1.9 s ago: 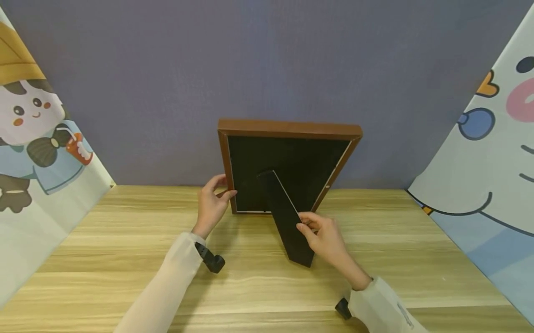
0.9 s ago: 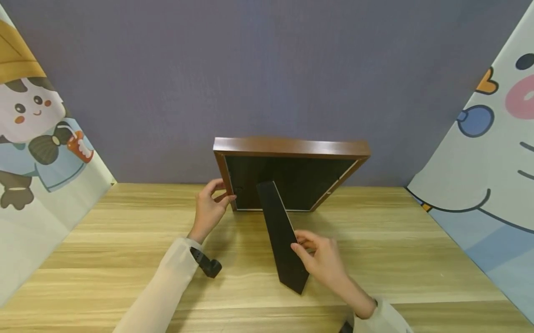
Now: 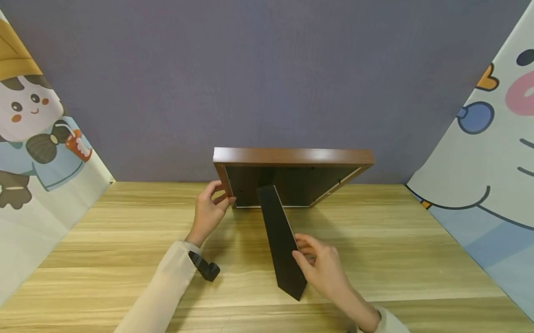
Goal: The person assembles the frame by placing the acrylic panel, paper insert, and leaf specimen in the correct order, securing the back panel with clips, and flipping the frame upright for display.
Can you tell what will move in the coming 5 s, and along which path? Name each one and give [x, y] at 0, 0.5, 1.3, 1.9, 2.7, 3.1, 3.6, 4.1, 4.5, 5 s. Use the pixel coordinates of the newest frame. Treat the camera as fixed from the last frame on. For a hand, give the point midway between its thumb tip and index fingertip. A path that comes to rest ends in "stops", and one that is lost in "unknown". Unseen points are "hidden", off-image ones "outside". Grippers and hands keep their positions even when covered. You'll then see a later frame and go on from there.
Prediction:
brown wooden picture frame with leaves and black stand: [285, 180] [285, 180] [284, 177] [282, 174] [281, 171] [280, 171] [281, 171] [281, 170] [280, 170] [278, 174]
left hand: [233, 192] [230, 194] [224, 196] [223, 199] [223, 206] [224, 208] [224, 210] [222, 213] [224, 217] [225, 225]
right hand: [296, 247] [293, 272] [296, 272] [306, 256] [314, 241] [316, 236] [323, 238] [329, 245] [328, 239] [327, 232]

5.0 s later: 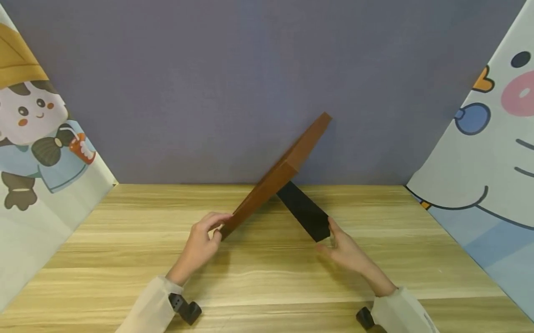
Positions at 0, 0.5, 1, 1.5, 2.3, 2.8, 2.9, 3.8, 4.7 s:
brown wooden picture frame with leaves and black stand: [278, 176] [277, 178] [276, 180] [276, 182] [278, 189] [280, 194] [280, 196] [284, 207] [278, 202]
left hand: [226, 226] [226, 231] [228, 234] [229, 238] [245, 254] [264, 267] [268, 270] [230, 217] [219, 209]
right hand: [327, 233] [326, 225] [315, 196] [305, 193] [324, 189] [340, 183] [342, 183] [358, 182] [352, 157]

